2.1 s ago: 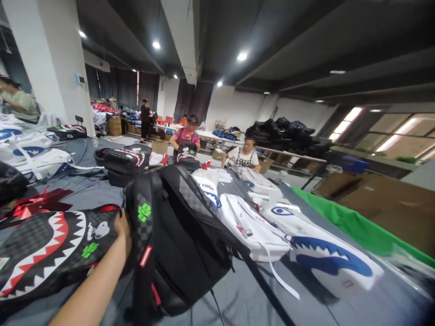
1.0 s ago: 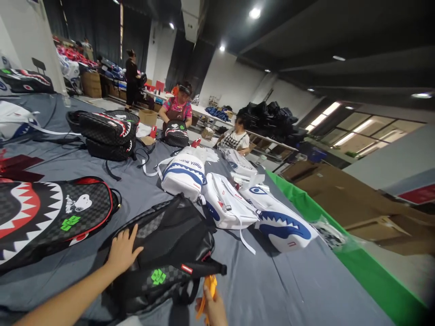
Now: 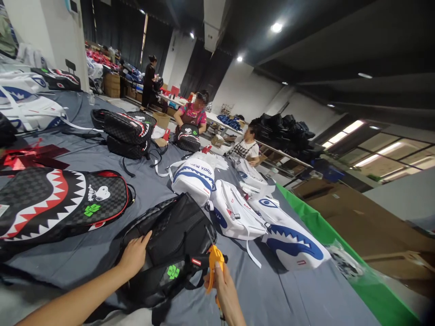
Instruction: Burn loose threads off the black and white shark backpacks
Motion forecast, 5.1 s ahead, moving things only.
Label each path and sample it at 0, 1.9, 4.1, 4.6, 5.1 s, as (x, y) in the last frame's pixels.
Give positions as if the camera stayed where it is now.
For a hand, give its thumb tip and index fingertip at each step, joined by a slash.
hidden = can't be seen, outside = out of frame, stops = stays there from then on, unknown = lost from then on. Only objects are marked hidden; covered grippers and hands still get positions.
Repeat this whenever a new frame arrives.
black checkered shark backpack: (167, 249) (173, 240) (178, 234) (184, 235) (173, 249)
orange long-nozzle lighter: (215, 263) (233, 248) hidden hidden (178, 315)
left hand: (140, 249)/(150, 234) (177, 304)/(184, 269) (166, 234)/(173, 238) (164, 239)/(171, 248) (159, 229)/(168, 241)
right hand: (215, 259)/(210, 262) (225, 258)/(229, 263) unknown

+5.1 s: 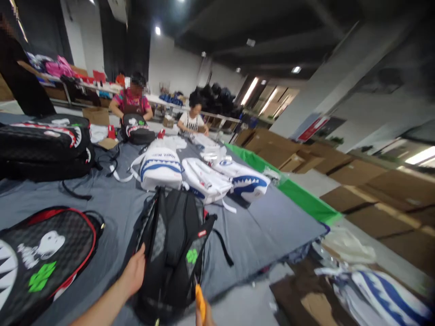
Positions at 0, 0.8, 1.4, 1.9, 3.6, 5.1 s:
black checkered shark backpack: (171, 252) (174, 238) (176, 233) (177, 233) (183, 246) (168, 263)
orange long-nozzle lighter: (200, 302) (204, 318) outside outside outside hidden
left hand: (148, 243)/(163, 246) (145, 238)/(165, 251) (150, 239)/(168, 253) (155, 242)/(168, 252) outside/(170, 311) (182, 251)/(177, 258)
right hand: (197, 295)/(200, 290) (200, 322)/(199, 323) outside outside outside unknown

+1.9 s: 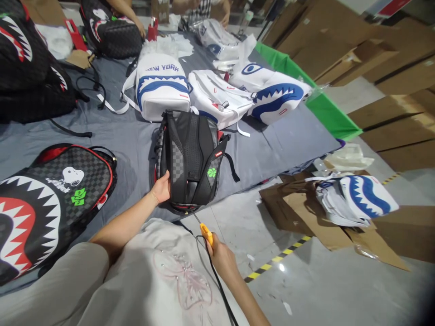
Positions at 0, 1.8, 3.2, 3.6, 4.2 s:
black checkered shark backpack: (190, 160) (199, 170) (186, 185) (182, 179) (177, 173)
orange long-nozzle lighter: (207, 235) (241, 225) hidden hidden (213, 208)
left hand: (170, 170)/(184, 176) (188, 227)/(191, 213) (201, 173)/(195, 179) unknown
right hand: (209, 242)/(209, 241) (240, 227)/(232, 232) unknown

